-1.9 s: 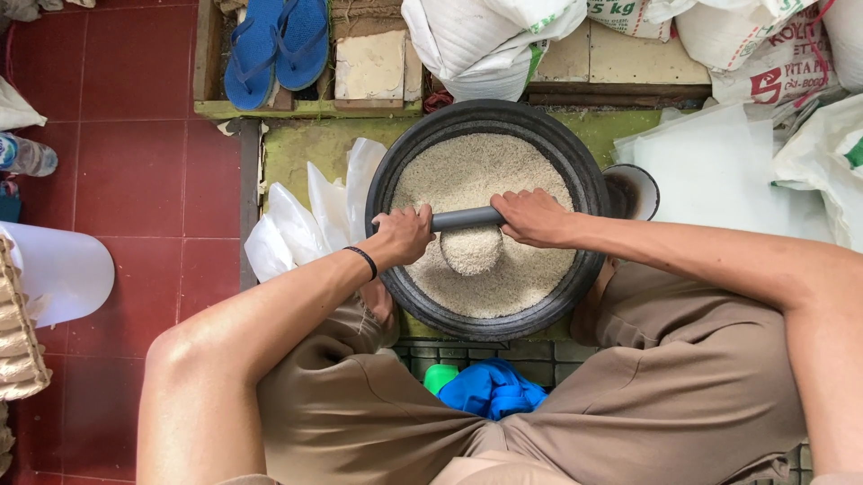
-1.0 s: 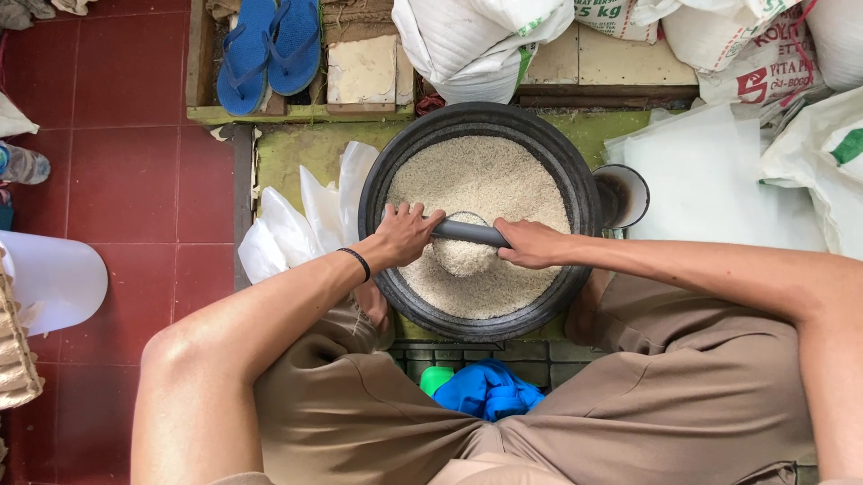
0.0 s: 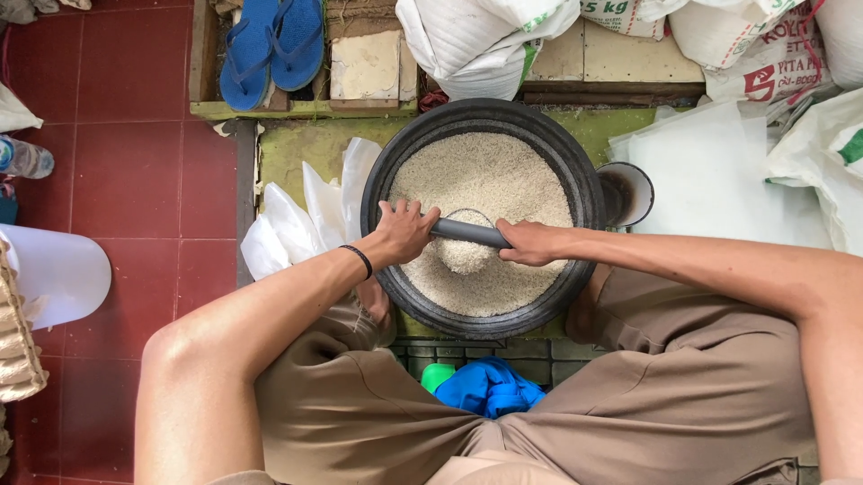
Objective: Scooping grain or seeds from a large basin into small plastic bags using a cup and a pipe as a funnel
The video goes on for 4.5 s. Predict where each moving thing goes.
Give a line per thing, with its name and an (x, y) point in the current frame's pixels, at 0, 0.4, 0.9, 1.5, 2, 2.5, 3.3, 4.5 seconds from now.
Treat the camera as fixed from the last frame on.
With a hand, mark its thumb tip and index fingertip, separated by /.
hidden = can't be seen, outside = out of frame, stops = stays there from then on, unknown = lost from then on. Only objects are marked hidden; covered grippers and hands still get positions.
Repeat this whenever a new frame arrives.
left hand: (431, 236)/(428, 218) (432, 242)/(428, 222) (432, 253)/(427, 235) (427, 242)/(421, 223) (433, 251)/(429, 231) (433, 250)/(430, 229) (439, 252)/(424, 229) (440, 255)/(425, 237)
right hand: (503, 259)/(507, 242) (506, 250)/(506, 232) (507, 239)/(503, 220) (510, 233)/(512, 215) (512, 242)/(510, 224) (508, 242)/(507, 224) (510, 248)/(509, 230) (509, 252)/(511, 233)

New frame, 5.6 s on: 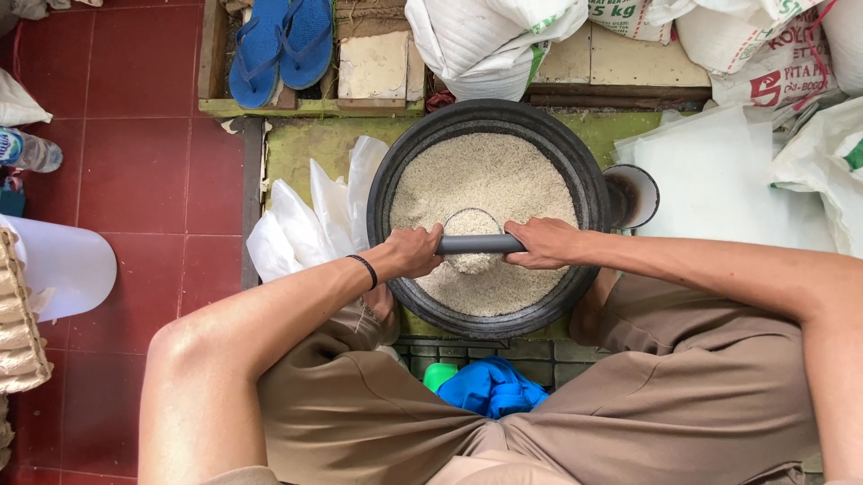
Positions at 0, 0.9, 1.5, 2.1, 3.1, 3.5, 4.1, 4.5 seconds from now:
gray plastic pipe: (475, 244) (476, 251) (477, 260) (475, 280) (462, 205) (472, 242) (474, 260) (463, 210)
left hand: (442, 260)/(430, 240) (446, 270)/(431, 252) (447, 281)/(431, 263) (442, 302)/(427, 294) (427, 223)/(414, 209) (436, 268)/(424, 250) (436, 285)/(423, 262) (430, 233)/(415, 213)
right hand: (511, 260)/(515, 241) (509, 265)/(513, 245) (506, 276)/(521, 261) (509, 297)/(533, 286) (517, 211)/(519, 200) (526, 245)/(526, 238) (527, 273)/(542, 271) (520, 219)/(521, 209)

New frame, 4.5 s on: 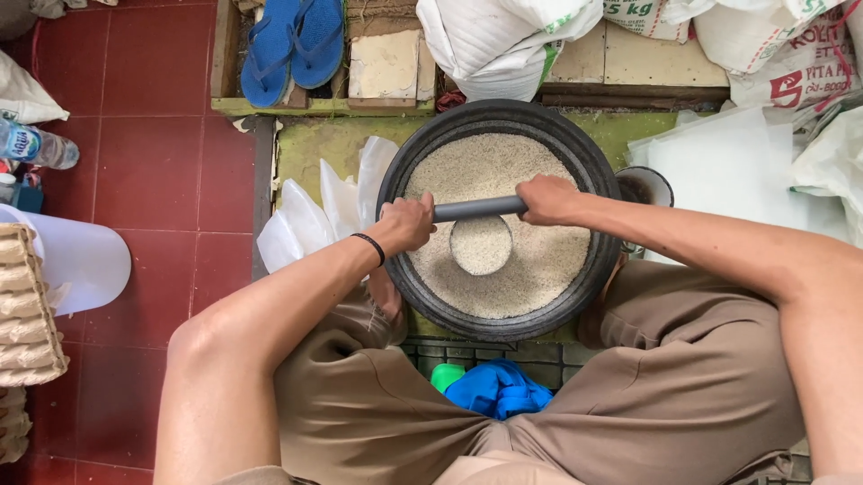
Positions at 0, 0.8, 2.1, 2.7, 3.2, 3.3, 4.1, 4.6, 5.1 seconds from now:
gray plastic pipe: (469, 209) (414, 207) hidden hidden hidden hidden hidden (400, 247) (400, 247)
clear plastic bag: (724, 176) (724, 176) (724, 176) (733, 224) (748, 107) (750, 80) (590, 108) (568, 157) (521, 148)
left hand: (436, 232)/(421, 212) (394, 217)/(392, 216) (458, 222)/(435, 212) (464, 220)/(431, 220) (479, 198)/(459, 188) (490, 196)/(489, 148) (492, 192)/(484, 138) (482, 186)/(485, 143) (431, 127)/(445, 126)
right hand: (526, 218)/(528, 208) (610, 126)/(625, 129) (687, 275)/(692, 281) (692, 265)/(738, 270) (796, 56)/(793, 71) outside/(797, 1) (636, 133)/(635, 133) (594, 213)/(591, 216) (605, 160)/(604, 157)

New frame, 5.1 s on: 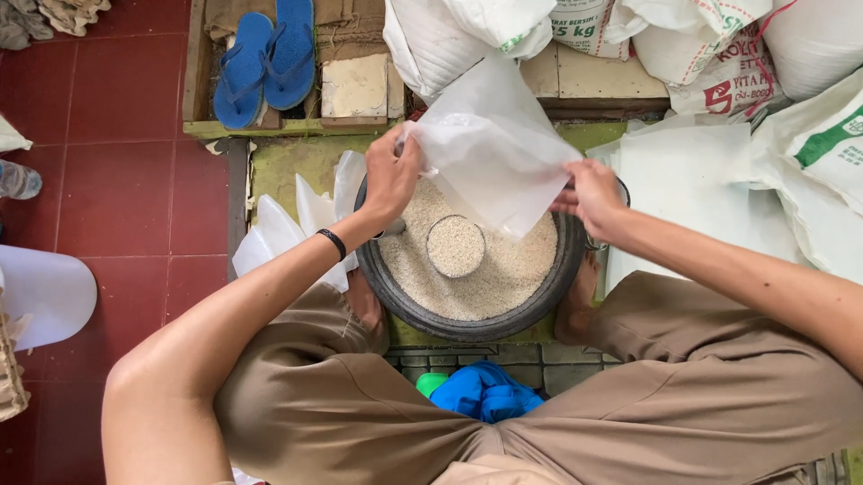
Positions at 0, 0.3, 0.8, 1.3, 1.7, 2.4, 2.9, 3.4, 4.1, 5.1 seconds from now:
clear plastic bag: (491, 145) (494, 138) (487, 107) (474, 141) (466, 147) (465, 157) (450, 147) (452, 174) (448, 193) (440, 187)
left hand: (408, 134)/(421, 134) (412, 114)/(420, 122) (394, 83)/(391, 101) (420, 121)/(406, 135) (457, 162)/(451, 165) (408, 183)/(400, 171) (408, 188)/(406, 187) (434, 252)/(433, 249) (426, 284)/(425, 285) (445, 271)/(441, 250)
right hand: (571, 163)/(571, 162) (594, 119)/(604, 110) (630, 56)/(587, 70) (585, 72)/(569, 64) (501, 172)/(495, 138) (537, 190)/(543, 182) (503, 189)/(512, 188) (491, 255)/(501, 257) (510, 282)/(513, 281) (472, 300)/(481, 255)

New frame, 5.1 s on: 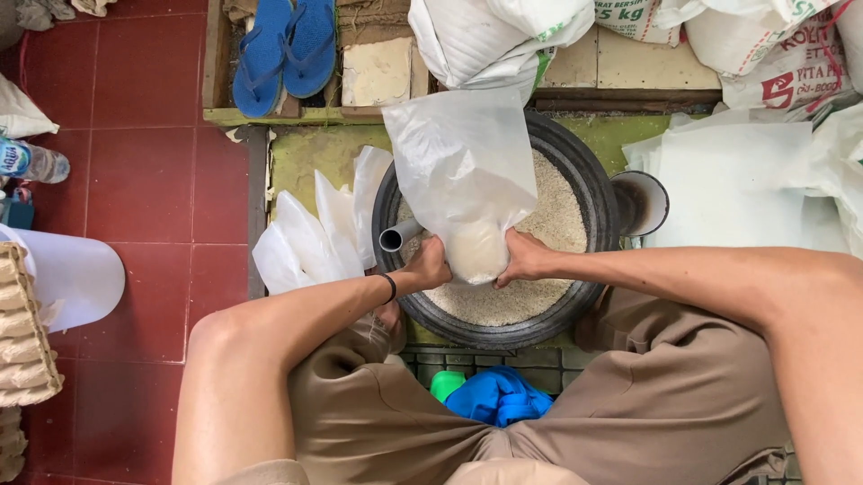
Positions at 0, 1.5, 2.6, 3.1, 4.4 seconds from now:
metal measuring cup: (476, 252) (493, 242) (519, 261) (514, 273) (504, 270)
clear plastic bag: (461, 175) (474, 159) (484, 174) (479, 175) (478, 204)
left hand: (463, 263)/(460, 241) (494, 283)/(472, 210) (528, 288)/(503, 213) (519, 290)/(499, 232) (521, 264)/(491, 237)
right hand: (491, 293)/(501, 247) (506, 278)/(503, 225) (509, 284)/(508, 225) (505, 270)/(503, 240) (500, 277)/(491, 240)

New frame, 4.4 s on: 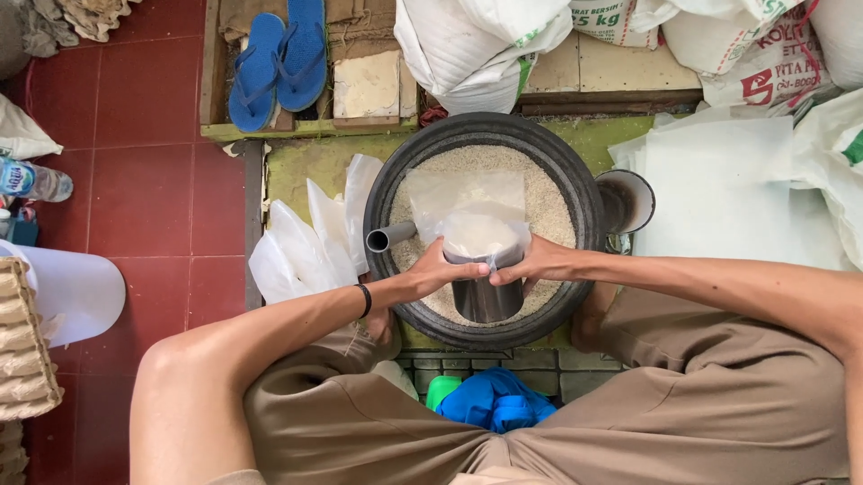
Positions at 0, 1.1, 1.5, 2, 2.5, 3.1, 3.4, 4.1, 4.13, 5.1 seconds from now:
left hand: (508, 268)/(481, 242) (495, 248)/(473, 228) (495, 241)/(472, 228) (492, 241)/(472, 230) (491, 239)/(473, 232) stops
right hand: (490, 281)/(483, 245) (484, 254)/(488, 235) (485, 242)/(489, 232) stops

